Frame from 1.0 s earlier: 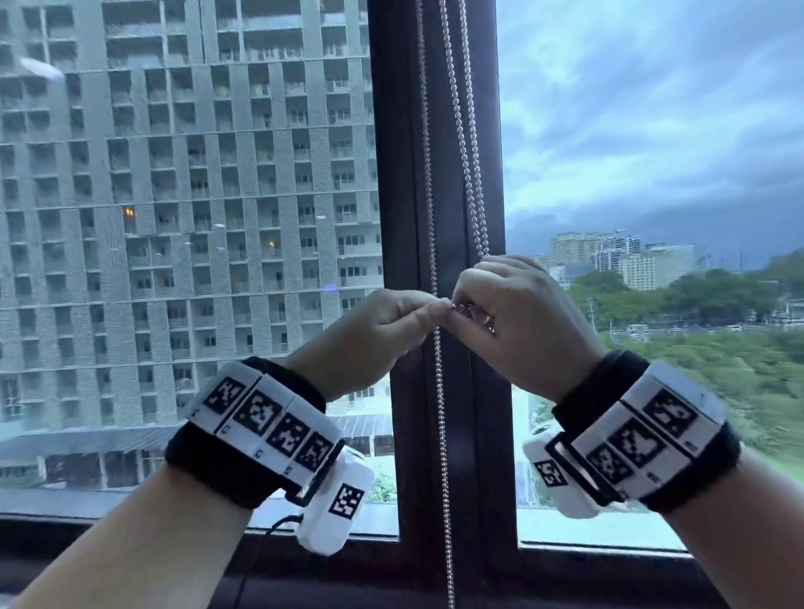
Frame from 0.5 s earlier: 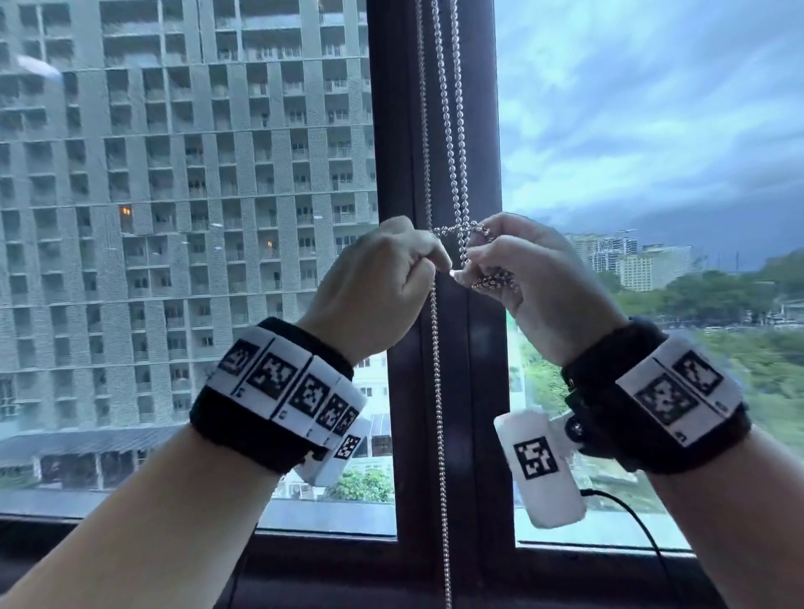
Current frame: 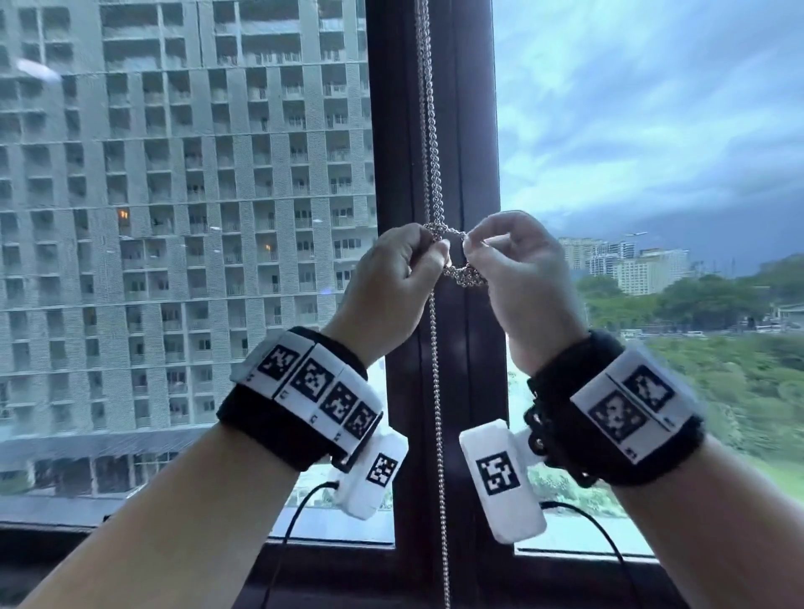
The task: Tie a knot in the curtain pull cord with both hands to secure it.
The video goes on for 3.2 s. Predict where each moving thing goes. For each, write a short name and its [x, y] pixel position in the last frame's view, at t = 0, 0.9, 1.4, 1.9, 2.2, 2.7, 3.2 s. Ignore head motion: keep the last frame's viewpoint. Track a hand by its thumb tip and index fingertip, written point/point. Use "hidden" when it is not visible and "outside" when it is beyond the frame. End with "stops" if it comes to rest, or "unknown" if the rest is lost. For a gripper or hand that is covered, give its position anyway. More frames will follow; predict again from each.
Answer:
silver beaded curtain pull cord: [438, 226] [450, 212] [453, 250] [447, 252] [434, 256] [421, 252] [433, 253]
left hand: [443, 244]/[432, 269] [440, 236]/[449, 261] [444, 245]/[446, 256] [457, 269]/[468, 306] [444, 282]/[449, 312] [431, 262]/[439, 306] [449, 265]/[463, 297]
right hand: [469, 245]/[473, 239] [443, 222]/[439, 245] [459, 281]/[438, 334] [455, 336]/[439, 385] [442, 349]/[432, 400] [429, 367]/[437, 423] [438, 370]/[440, 424]

